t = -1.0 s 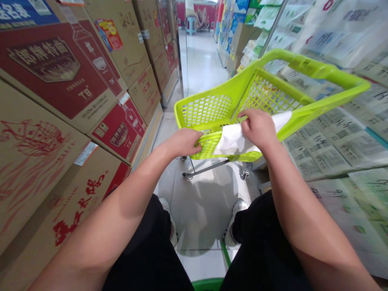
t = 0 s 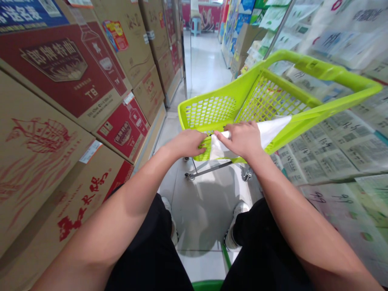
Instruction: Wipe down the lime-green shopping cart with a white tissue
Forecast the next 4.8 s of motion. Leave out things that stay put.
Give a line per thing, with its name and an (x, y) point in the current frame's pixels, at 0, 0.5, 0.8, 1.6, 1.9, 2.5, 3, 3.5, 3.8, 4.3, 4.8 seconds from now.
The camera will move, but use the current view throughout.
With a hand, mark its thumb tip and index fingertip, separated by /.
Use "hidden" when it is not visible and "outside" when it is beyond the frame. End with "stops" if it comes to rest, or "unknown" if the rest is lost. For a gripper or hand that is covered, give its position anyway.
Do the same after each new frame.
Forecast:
white tissue: (247, 139) (250, 139) (249, 141) (245, 141) (252, 138) (262, 135) (270, 131) (263, 135) (237, 142) (234, 142) (238, 142)
left hand: (203, 148)/(201, 144) (200, 149)/(199, 146) (197, 147)/(197, 146) (199, 148)/(198, 145) (198, 147)/(199, 145) (202, 148)/(201, 145) (197, 147)/(199, 144) (195, 147)/(197, 145) (198, 147)/(199, 144) stops
right hand: (217, 132)/(227, 130) (218, 133)/(228, 133) (239, 124)/(245, 127) (230, 127)/(230, 129) (233, 123)/(239, 129) (240, 123)/(243, 126) (254, 116)/(253, 122) (246, 119)/(249, 125) (214, 138)/(224, 137) (212, 142)/(218, 136) (219, 134)/(226, 137)

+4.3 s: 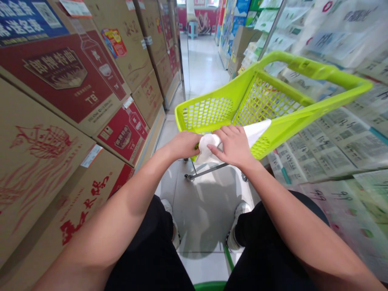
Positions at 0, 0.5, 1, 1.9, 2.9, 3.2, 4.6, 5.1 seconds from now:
white tissue: (232, 142) (235, 142) (241, 139) (238, 138) (259, 135) (250, 137) (240, 138) (235, 140)
left hand: (198, 149)/(201, 146) (199, 149)/(199, 147) (209, 139)/(211, 127) (202, 125)/(204, 117) (203, 145)/(198, 139) (201, 146)/(197, 141) (205, 144)/(197, 141) (203, 143)/(202, 140)
right hand: (209, 143)/(216, 137) (217, 135)/(224, 138) (248, 121)/(247, 114) (231, 116)/(231, 108) (238, 121)/(240, 126) (236, 126)/(236, 130) (216, 132)/(223, 132) (211, 135)/(219, 133)

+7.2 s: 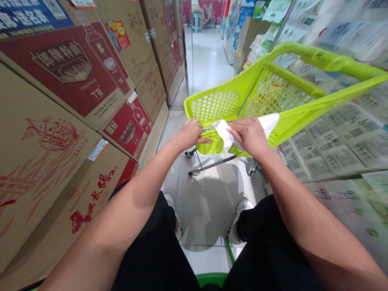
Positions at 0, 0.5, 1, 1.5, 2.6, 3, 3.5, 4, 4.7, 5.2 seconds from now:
lime-green shopping cart: (252, 103) (249, 102) (253, 104) (253, 104) (257, 105) (254, 104) (252, 103) (252, 103) (241, 99) (234, 101)
white tissue: (244, 133) (257, 129) (233, 135) (231, 138) (234, 139) (267, 131) (288, 126) (279, 127) (245, 134) (245, 140)
left hand: (210, 141)/(201, 139) (209, 140)/(200, 141) (208, 139)/(202, 140) (206, 140)/(202, 141) (200, 139)/(195, 139) (200, 138)/(198, 137) (201, 140)/(198, 140) (200, 142)/(199, 141) (227, 147)/(229, 138) (209, 139)/(209, 134)
right hand: (226, 131)/(223, 130) (241, 127)/(236, 125) (220, 135)/(216, 130) (208, 136)/(207, 135) (223, 131)/(226, 130) (242, 125)/(243, 124) (269, 108)/(268, 115) (263, 111)/(262, 116) (233, 134)/(235, 128) (239, 146)/(243, 142)

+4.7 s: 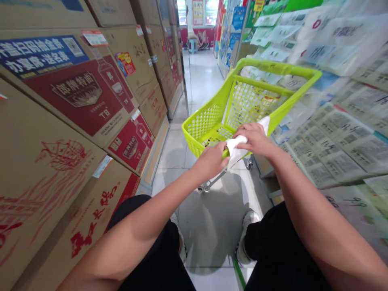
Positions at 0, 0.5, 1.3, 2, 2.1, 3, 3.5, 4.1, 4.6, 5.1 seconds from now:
lime-green shopping cart: (238, 113) (231, 115) (219, 112) (216, 112) (216, 111) (220, 112) (219, 113) (223, 118) (229, 121) (225, 123)
white tissue: (244, 144) (245, 150) (231, 148) (224, 153) (224, 153) (231, 161) (251, 151) (255, 157) (285, 164) (256, 151)
left hand: (228, 158)/(229, 149) (210, 150)/(210, 146) (215, 139)/(214, 144) (195, 129)/(196, 122) (201, 130)/(202, 126) (207, 140)/(203, 123) (212, 135)/(199, 123) (236, 148)/(225, 134) (257, 172)/(254, 154) (228, 138)/(232, 129)
right hand: (233, 145)/(234, 139) (239, 156)/(243, 152) (225, 152)/(226, 142) (206, 161)/(206, 145) (201, 161)/(201, 144) (204, 160)/(217, 159) (237, 159)/(246, 153) (245, 147)/(249, 153) (232, 133)/(236, 139) (248, 140)/(246, 138)

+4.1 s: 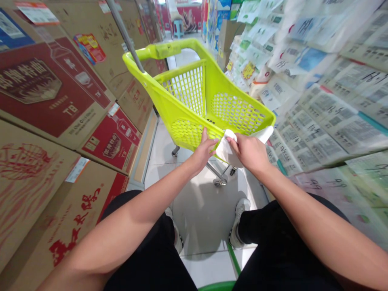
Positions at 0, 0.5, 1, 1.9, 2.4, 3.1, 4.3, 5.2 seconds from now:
lime-green shopping cart: (203, 107) (209, 111) (205, 112) (204, 114) (203, 115) (202, 113) (204, 114) (195, 110)
white tissue: (239, 147) (268, 153) (240, 141) (218, 137) (218, 138) (246, 136) (231, 132) (242, 130)
left hand: (218, 139)/(208, 125) (239, 164)/(238, 144) (207, 130)/(212, 119) (200, 123)/(203, 121) (196, 123)/(198, 125) (188, 118)/(186, 118) (200, 120)/(195, 114) (185, 120)/(184, 112)
right hand: (228, 138)/(234, 143) (213, 124)/(220, 130) (230, 130)/(230, 128) (228, 128)/(231, 137) (214, 123)/(210, 117) (238, 121)/(241, 128) (208, 115)/(214, 123) (235, 117)/(237, 122)

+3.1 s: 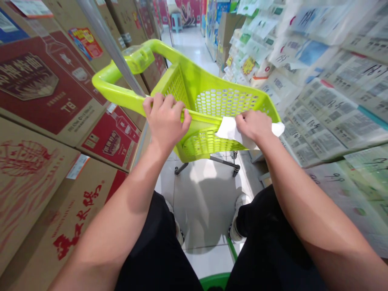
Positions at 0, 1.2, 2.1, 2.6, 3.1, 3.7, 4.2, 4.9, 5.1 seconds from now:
lime-green shopping cart: (201, 108) (203, 109) (195, 106) (194, 108) (192, 106) stops
white tissue: (246, 132) (231, 127) (242, 126) (213, 127) (247, 126) (215, 125) (247, 125) (240, 125) (247, 124)
left hand: (187, 114)/(186, 113) (200, 115)/(195, 110) (184, 116)/(184, 108) (185, 117)/(183, 110) (183, 113)/(174, 107) (190, 116)/(189, 111) (187, 114)/(180, 108) (188, 115)/(183, 109) (191, 114)/(186, 108)
right hand: (238, 116)/(241, 123) (208, 110)/(214, 119) (235, 112)/(237, 117) (195, 109)/(200, 117) (245, 112)/(246, 118) (201, 107)/(204, 116) (244, 109)/(240, 111) (237, 109)/(239, 119) (249, 107)/(247, 114)

